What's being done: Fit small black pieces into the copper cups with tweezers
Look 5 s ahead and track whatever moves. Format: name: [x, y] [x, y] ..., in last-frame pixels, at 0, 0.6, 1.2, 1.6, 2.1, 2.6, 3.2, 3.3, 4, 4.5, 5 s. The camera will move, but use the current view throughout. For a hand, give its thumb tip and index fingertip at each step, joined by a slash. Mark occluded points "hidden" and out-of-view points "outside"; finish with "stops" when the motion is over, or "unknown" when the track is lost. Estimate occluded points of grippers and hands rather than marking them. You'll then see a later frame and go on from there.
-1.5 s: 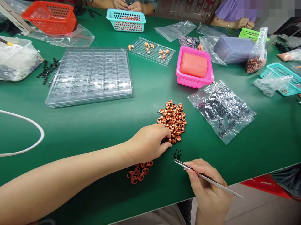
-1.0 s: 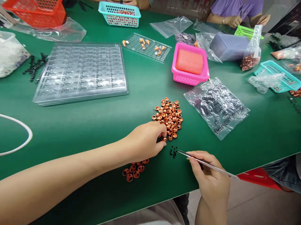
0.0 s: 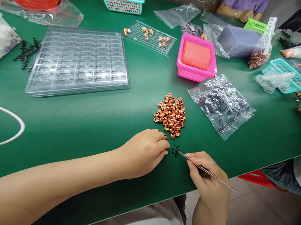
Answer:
metal tweezers: [207, 172] [208, 171] [208, 171] [209, 171] [210, 170] [208, 170] [208, 172] [208, 172] [209, 174] [207, 182] [201, 178]
right hand: [157, 163]/[158, 162] [157, 164]/[159, 161] [158, 163]/[159, 162] [158, 163]/[160, 162] [159, 162]/[160, 161] [157, 162]/[158, 160] [157, 163]/[158, 161] [156, 163]/[157, 160] [157, 163]/[158, 162] [153, 169]/[155, 169] [150, 167]/[150, 166]

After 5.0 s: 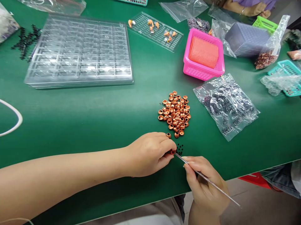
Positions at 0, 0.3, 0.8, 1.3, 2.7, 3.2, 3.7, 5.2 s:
metal tweezers: [208, 180] [208, 180] [207, 184] [208, 185] [209, 184] [209, 182] [210, 180] [217, 183]
copper cup: [173, 152] [173, 152] [173, 152] [174, 153] [174, 157] [173, 158] [174, 160] [160, 156]
left hand: [138, 152]/[141, 154] [139, 152]/[141, 154] [139, 153]/[140, 153] [139, 153]/[140, 154] [137, 155]/[140, 160] [134, 156]/[140, 162] [137, 157]/[142, 163] [125, 155]/[126, 159]
right hand: [154, 167]/[155, 166] [154, 166]/[155, 165] [153, 168]/[154, 167] [154, 168]/[155, 168] [155, 169]/[156, 169] [155, 170]/[157, 169] [155, 168]/[156, 167] [159, 169]/[165, 170]

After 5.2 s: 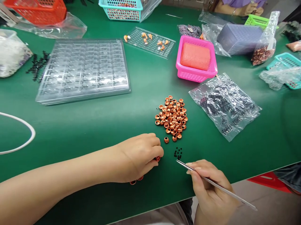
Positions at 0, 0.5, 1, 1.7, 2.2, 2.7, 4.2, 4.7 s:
metal tweezers: [216, 184] [216, 185] [227, 187] [218, 179] [215, 179] [215, 179] [216, 189] [208, 184]
copper cup: [166, 140] [166, 140] [166, 140] hidden hidden [168, 150] [171, 154] [171, 154]
left hand: [123, 160]/[124, 163] [130, 143]/[132, 140] [132, 142]/[130, 142] [131, 145]/[133, 149] [133, 152]/[135, 155] [132, 152]/[136, 151] [135, 156]/[138, 157] [138, 158]/[140, 156]
right hand: [159, 173]/[163, 173] [158, 172]/[162, 172] [167, 172]/[173, 171] [162, 168]/[164, 168] [160, 168]/[162, 168] [160, 169]/[161, 168] [158, 172]/[160, 173] [154, 170]/[155, 169]

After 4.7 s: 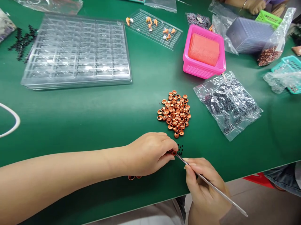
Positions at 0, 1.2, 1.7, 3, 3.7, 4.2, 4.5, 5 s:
metal tweezers: [212, 185] [207, 189] [209, 189] [210, 182] [219, 186] [227, 185] [226, 184] [224, 184]
copper cup: [174, 153] [173, 152] [173, 152] [174, 154] [178, 158] [177, 158] [171, 156] [161, 161]
left hand: [139, 155]/[141, 153] [140, 155]/[141, 154] [139, 154]/[141, 154] [140, 154]/[140, 156] [142, 155]/[145, 158] [142, 160]/[143, 158] [137, 158]/[139, 158] [136, 145]/[140, 138]
right hand: [155, 168]/[157, 167] [153, 168]/[155, 168] [153, 169]/[155, 169] [156, 167]/[157, 166] [157, 167]/[160, 168] [168, 168]/[174, 169] [168, 168]/[174, 169] [165, 169]/[171, 170]

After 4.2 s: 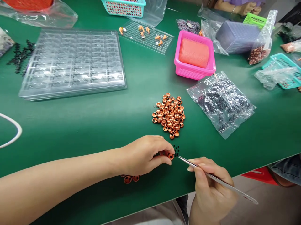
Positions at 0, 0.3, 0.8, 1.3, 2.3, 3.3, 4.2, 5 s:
metal tweezers: [218, 180] [216, 179] [215, 179] [221, 183] [210, 169] [209, 177] [212, 177] [212, 183]
copper cup: [171, 156] [165, 155] [156, 160] hidden hidden hidden hidden hidden
copper cup: [172, 136] [172, 136] [172, 136] [172, 142] hidden [165, 160] [166, 156] [168, 151]
left hand: [137, 161]/[139, 159] [132, 159]/[134, 159] [132, 146]/[135, 140] [136, 142]/[135, 144] [128, 165]/[124, 168] [132, 165]/[125, 160] [131, 161]/[132, 157] [132, 154]/[136, 155]
right hand: [163, 167]/[167, 168] [163, 167]/[168, 168] [160, 168]/[165, 169] [163, 171]/[169, 171] [157, 161]/[157, 161] [155, 165]/[156, 164] [157, 164]/[160, 165] [155, 170]/[158, 171]

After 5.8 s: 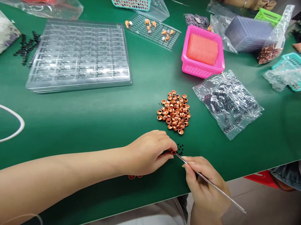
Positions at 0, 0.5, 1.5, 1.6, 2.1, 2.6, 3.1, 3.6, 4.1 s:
metal tweezers: [210, 183] [210, 184] [208, 187] [209, 187] [209, 188] [209, 187] [209, 185] [215, 191] [226, 193]
copper cup: [173, 152] [173, 152] [173, 153] [173, 153] [173, 153] [173, 153] [173, 154] [174, 158] [181, 159]
left hand: [139, 153]/[141, 154] [139, 153]/[141, 154] [139, 154]/[141, 154] [139, 154]/[140, 153] [139, 154]/[141, 154] [139, 153]/[141, 154] [139, 152]/[141, 156] [141, 157]/[145, 162] [144, 159]/[147, 160]
right hand: [154, 167]/[156, 166] [153, 168]/[155, 166] [153, 168]/[154, 167] [152, 168]/[154, 167] [154, 168]/[154, 167] [153, 168]/[155, 168] [153, 168]/[154, 166] [156, 173]/[160, 173] [161, 173]/[167, 173]

